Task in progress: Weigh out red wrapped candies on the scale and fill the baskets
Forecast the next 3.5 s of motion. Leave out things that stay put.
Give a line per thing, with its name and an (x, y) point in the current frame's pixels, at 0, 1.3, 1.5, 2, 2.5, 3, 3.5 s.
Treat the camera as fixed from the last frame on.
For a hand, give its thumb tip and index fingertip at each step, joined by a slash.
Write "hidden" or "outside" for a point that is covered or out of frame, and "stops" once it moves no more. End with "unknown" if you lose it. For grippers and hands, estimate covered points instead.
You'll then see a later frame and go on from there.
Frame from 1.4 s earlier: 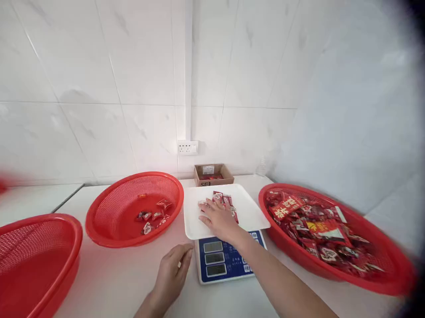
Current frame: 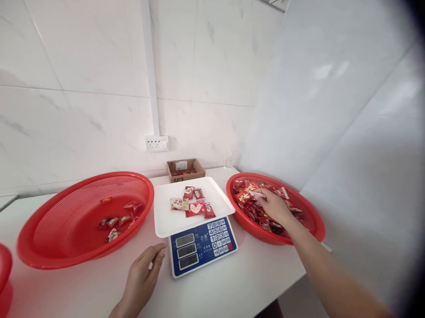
small red wrapped candy: (260, 195) (194, 198) (194, 198) (194, 198) (194, 198) (194, 198) hidden
red and white wrapped candies: hidden hidden hidden hidden hidden (267, 201) (208, 200)
right hand: (257, 196)/(253, 193) (233, 206)/(231, 197) (252, 215)/(252, 211) (253, 216)/(252, 215) (265, 223)/(256, 207) (263, 198)/(261, 196) (206, 198)/(201, 191)

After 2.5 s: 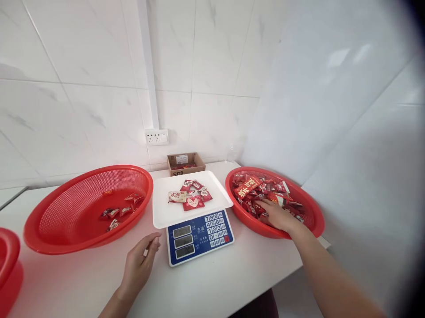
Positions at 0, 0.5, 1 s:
red and white wrapped candies: hidden (266, 195) (205, 193)
right hand: (263, 216)/(254, 201) (261, 192)/(260, 190) (203, 191)/(199, 184)

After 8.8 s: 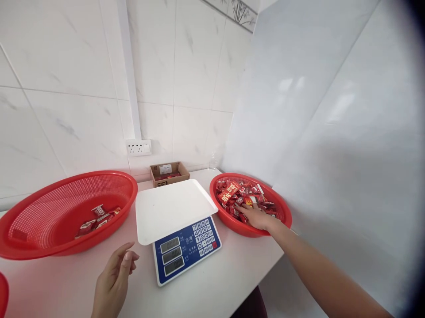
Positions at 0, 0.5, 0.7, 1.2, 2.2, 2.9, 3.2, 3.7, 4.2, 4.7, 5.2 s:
red candy with white label: hidden hidden hidden (227, 192) (168, 212) (168, 204) stops
small red candy with pale label: hidden hidden hidden hidden (185, 206) (180, 199) (179, 196) stops
left hand: (130, 254)/(132, 246) (130, 254)/(133, 249) (132, 255)/(135, 249) (133, 254)/(137, 250) (132, 254)/(139, 251) (132, 254)/(138, 251) (134, 255)/(139, 252) (140, 258)/(141, 252) stops
right hand: (247, 222)/(236, 208) (238, 209)/(232, 202) (234, 214)/(227, 204) (227, 186)/(225, 183) (187, 203)/(184, 197) (175, 205)/(169, 201) (201, 188)/(199, 181) (249, 207)/(248, 196) (248, 200)/(243, 193) (253, 206)/(247, 199) (259, 192)/(259, 187)

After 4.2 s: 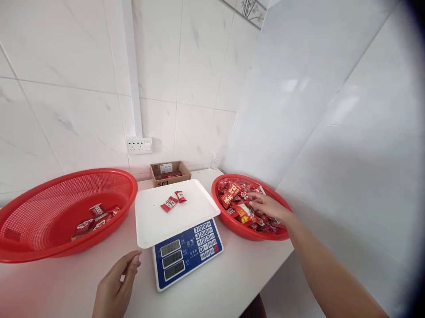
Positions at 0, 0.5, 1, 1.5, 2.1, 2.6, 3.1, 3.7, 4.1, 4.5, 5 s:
red and gold wrapped candy: hidden hidden (270, 194) (266, 214) (192, 201) (189, 213) (187, 209) (198, 205) (219, 192) hidden hidden
red candy with dark label: hidden hidden hidden hidden (192, 212) (175, 210) stops
right hand: (251, 203)/(246, 195) (255, 209)/(250, 201) (263, 195)/(262, 190) (263, 218)/(263, 215) (189, 204)/(186, 196) (195, 205)/(194, 197) (188, 214)/(186, 210) (199, 202)/(195, 205) (225, 192)/(219, 192) (241, 198)/(232, 192) (240, 203)/(225, 195)

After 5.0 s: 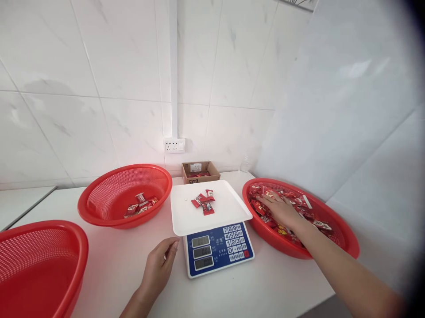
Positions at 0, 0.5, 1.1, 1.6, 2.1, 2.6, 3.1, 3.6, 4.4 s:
long red packet with gold lettering: hidden hidden (217, 197) (210, 193) (216, 198) stops
right hand: (277, 210)/(257, 199) (274, 197)/(262, 192) (210, 203)/(210, 192) (199, 201)/(199, 190) (266, 204)/(264, 196) (270, 208)/(265, 203) (268, 211)/(262, 208) (254, 193)/(251, 189) (266, 223)/(265, 219)

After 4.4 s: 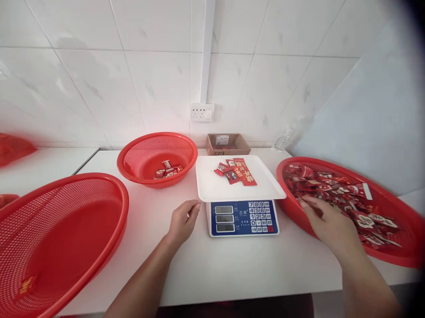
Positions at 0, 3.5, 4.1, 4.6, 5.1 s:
small red plastic basket: (157, 159) (157, 159) (132, 167) (149, 172) (149, 172)
left hand: (197, 205)/(201, 204) (96, 196)/(119, 180) (147, 190)/(152, 182) (224, 184)/(219, 167) (247, 180)/(242, 172)

